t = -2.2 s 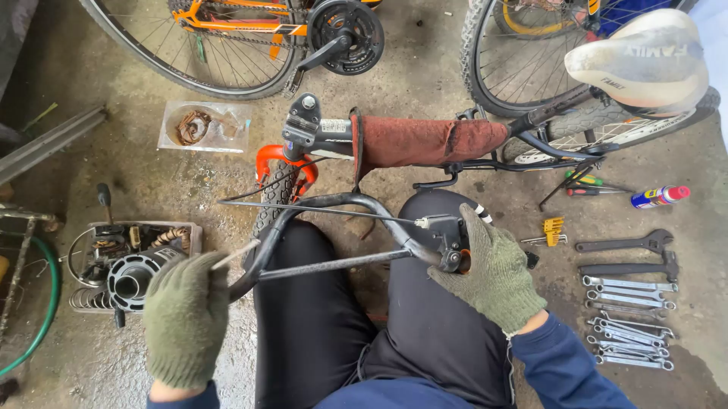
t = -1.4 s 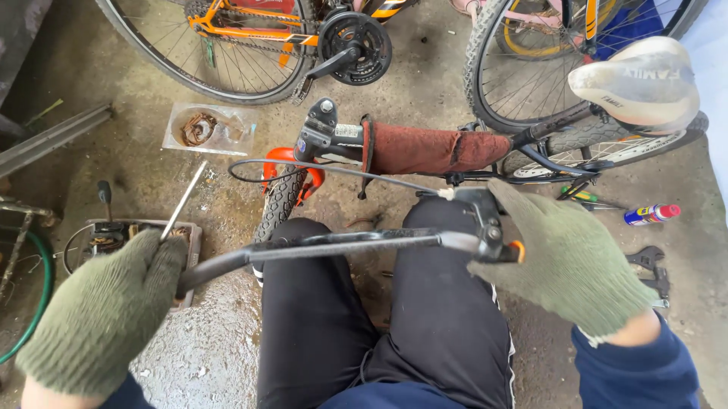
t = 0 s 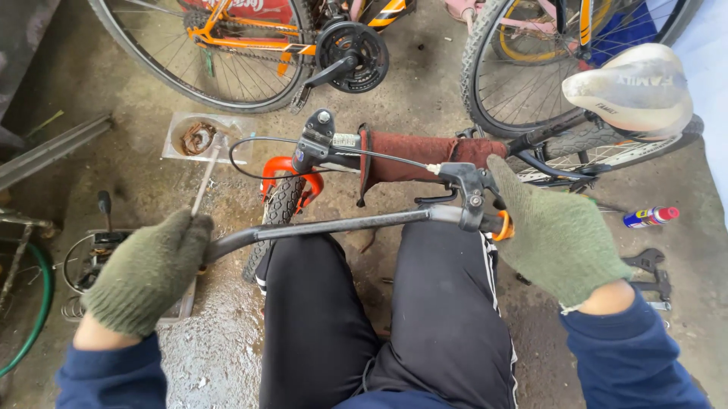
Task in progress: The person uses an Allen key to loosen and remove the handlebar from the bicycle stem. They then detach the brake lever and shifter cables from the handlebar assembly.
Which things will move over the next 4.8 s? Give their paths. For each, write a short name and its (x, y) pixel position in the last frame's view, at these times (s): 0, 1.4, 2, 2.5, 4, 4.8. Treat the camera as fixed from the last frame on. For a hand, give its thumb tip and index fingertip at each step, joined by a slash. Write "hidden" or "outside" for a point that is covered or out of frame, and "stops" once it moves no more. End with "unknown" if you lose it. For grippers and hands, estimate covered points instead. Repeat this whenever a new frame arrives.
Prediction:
black handlebar with orange grips and brake lever: (339, 225) (320, 242) (322, 243) (325, 247) (331, 251) (329, 253)
silver Allen key: (205, 182) (153, 160) (295, 156) (320, 150) (341, 189) (329, 187)
black brake cable: (318, 144) (303, 157) (313, 164) (319, 167) (328, 199) (322, 204)
left hand: (210, 246)/(206, 219) (150, 207)/(146, 208) (252, 179)/(262, 149) (282, 176)/(282, 165) (297, 203)/(290, 199) (287, 213)/(279, 201)
right hand: (497, 227)/(501, 154) (492, 244)/(464, 182) (497, 246)/(473, 184) (505, 253)/(472, 187) (498, 249)/(470, 191) (495, 251)/(466, 191)

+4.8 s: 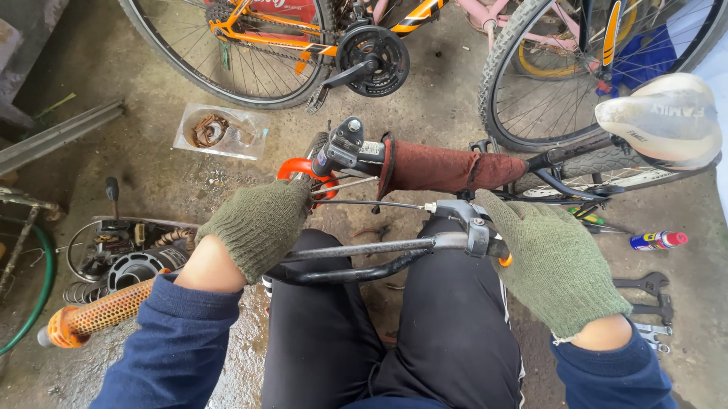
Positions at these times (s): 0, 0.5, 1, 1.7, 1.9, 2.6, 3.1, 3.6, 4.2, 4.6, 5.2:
black handlebar with orange grips and brake lever: (341, 251) (341, 254) (344, 254) (345, 255) (345, 255) (346, 253) (349, 258) (358, 260) (356, 262) (357, 258) (354, 256)
silver Allen key: (344, 185) (349, 186) (350, 178) (344, 169) (344, 170) (355, 176) (364, 178) (375, 172) (372, 172) (367, 160) (370, 152)
black brake cable: (336, 201) (338, 201) (339, 195) (337, 192) (337, 193) (344, 194) (349, 195) (357, 190) (355, 192) (355, 192) (356, 186)
left hand: (300, 208)/(293, 196) (306, 205)/(299, 191) (306, 204)/(298, 188) (299, 196)/(289, 194) (300, 197)/(290, 191) (312, 199)/(308, 186) (316, 200)/(308, 195) (330, 189)/(320, 175) (322, 199)/(318, 184) (323, 190)/(321, 182) (321, 187)/(318, 177)
right hand: (508, 258)/(483, 198) (502, 253)/(490, 198) (497, 261)/(484, 206) (505, 266)/(477, 204) (504, 265)/(478, 203) (507, 253)/(483, 198) (491, 284)/(480, 208) (436, 223)/(436, 216) (437, 226)/(436, 222) (444, 220)/(433, 214) (437, 232)/(440, 210)

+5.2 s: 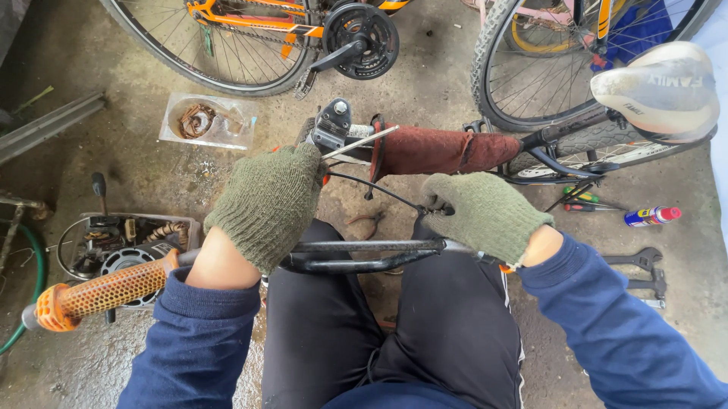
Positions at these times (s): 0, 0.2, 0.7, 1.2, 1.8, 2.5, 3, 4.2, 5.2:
silver Allen key: (359, 142) (359, 143) (352, 138) (351, 133) (352, 134) (352, 133) (351, 133) stops
right hand: (430, 222)/(433, 199) (426, 217)/(436, 205) (429, 209)/(436, 206) (426, 221)/(422, 206) (429, 214)/(428, 211) (426, 217)/(427, 208) (423, 223)/(432, 211) (426, 217)/(428, 211) (430, 208)/(421, 209)

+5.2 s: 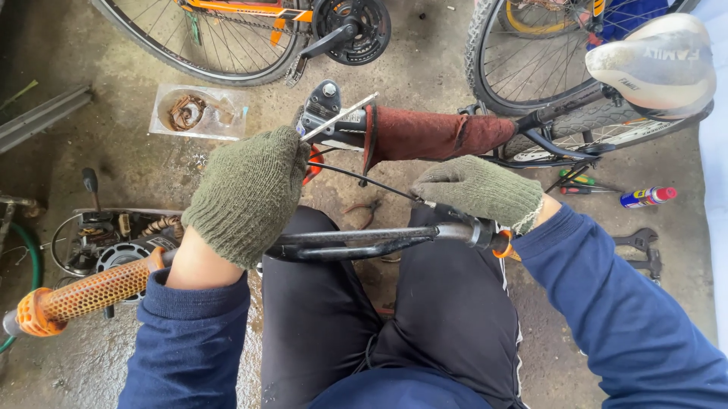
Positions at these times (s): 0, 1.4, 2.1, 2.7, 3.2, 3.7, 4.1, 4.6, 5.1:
black handlebar with orange grips and brake lever: (341, 239) (342, 238) (340, 239) (346, 255) stops
silver Allen key: (339, 117) (344, 118) (339, 117) (329, 129) (350, 150) (343, 141) (346, 148) (352, 172) (351, 180)
black brake cable: (337, 169) (339, 174) (336, 173) (335, 189) (342, 202) (341, 194) (340, 195) (342, 208) (343, 212)
left hand: (301, 163)/(291, 164) (305, 163)/(297, 165) (300, 162)/(292, 162) (290, 174)/(282, 172) (304, 177)/(294, 170) (302, 174)/(289, 175) (303, 180)/(289, 168) (306, 201)/(299, 189) (303, 211)/(303, 200)
right hand: (426, 196)/(417, 197) (416, 208)/(414, 202) (418, 209)/(415, 202) (479, 296)/(473, 209) (503, 287)/(496, 229) (507, 277)/(493, 217) (506, 280)/(491, 221) (508, 277)/(491, 210) (510, 277)/(483, 213)

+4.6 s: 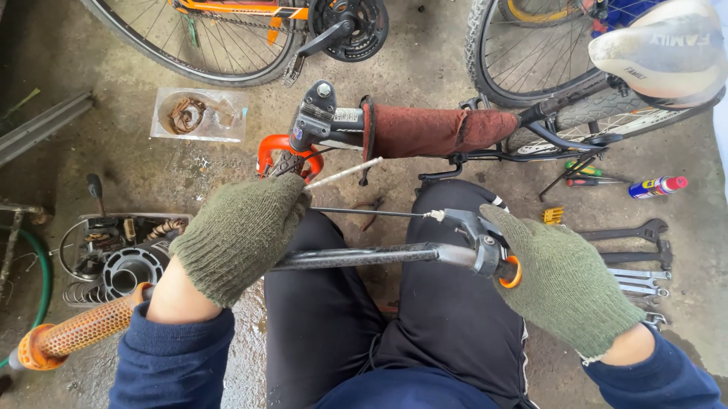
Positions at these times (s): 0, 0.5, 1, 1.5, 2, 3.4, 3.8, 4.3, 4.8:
black handlebar with orange grips and brake lever: (346, 257) (344, 256) (346, 256) (345, 259) (343, 277) (344, 278) (344, 279) (344, 276) (345, 272)
silver Allen key: (344, 174) (343, 182) (344, 168) (351, 176) (393, 214) (417, 211) (417, 209) (415, 197) (421, 192)
black brake cable: (336, 210) (336, 215) (337, 202) (337, 206) (251, 218) (258, 216) (258, 215) (259, 221) (261, 226)
left hand: (299, 205)/(291, 193) (296, 214)/(296, 203) (300, 203)/(299, 182) (306, 208)/(300, 196) (339, 234)/(339, 225) (360, 229)/(363, 219) (360, 226)/(361, 217) (357, 216)/(360, 207) (363, 216)/(363, 205)
right hand: (507, 275)/(487, 208) (509, 275)/(478, 211) (509, 277)/(477, 213) (514, 286)/(477, 216) (509, 288)/(477, 219) (502, 280)/(477, 210) (499, 270)/(483, 203) (500, 278)/(471, 214) (504, 281)/(471, 217)

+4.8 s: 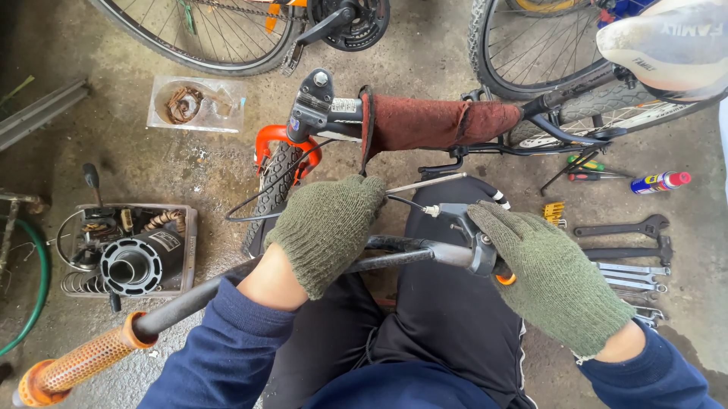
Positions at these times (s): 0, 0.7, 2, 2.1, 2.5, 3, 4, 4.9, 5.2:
black handlebar with orange grips and brake lever: (347, 265) (347, 263) (309, 239) (302, 229) (276, 183) (275, 164) (314, 161) (332, 165) (334, 165)
silver Allen key: (425, 184) (426, 187) (183, 242) (163, 241) (154, 226) (146, 210) (191, 229) (244, 199) (242, 199)
black brake cable: (262, 217) (262, 216) (273, 169) (267, 161) (232, 127) (237, 117) (262, 113) (268, 102) (270, 103)
left hand: (366, 208)/(366, 197) (368, 213)/(369, 203) (196, 276)/(211, 285) (195, 268)/(215, 280) (191, 238)/(209, 236) (180, 206)/(204, 210) (216, 217)/(226, 220) (257, 203)/(262, 209) (258, 202)/(263, 207)
right hand: (508, 276)/(476, 211) (505, 264)/(478, 205) (491, 193)/(473, 126) (467, 157)/(483, 108) (418, 42)/(407, 8) (406, 52)/(424, 18) (463, 38)/outside (432, 139)/(437, 56) (410, 147)/(400, 69)

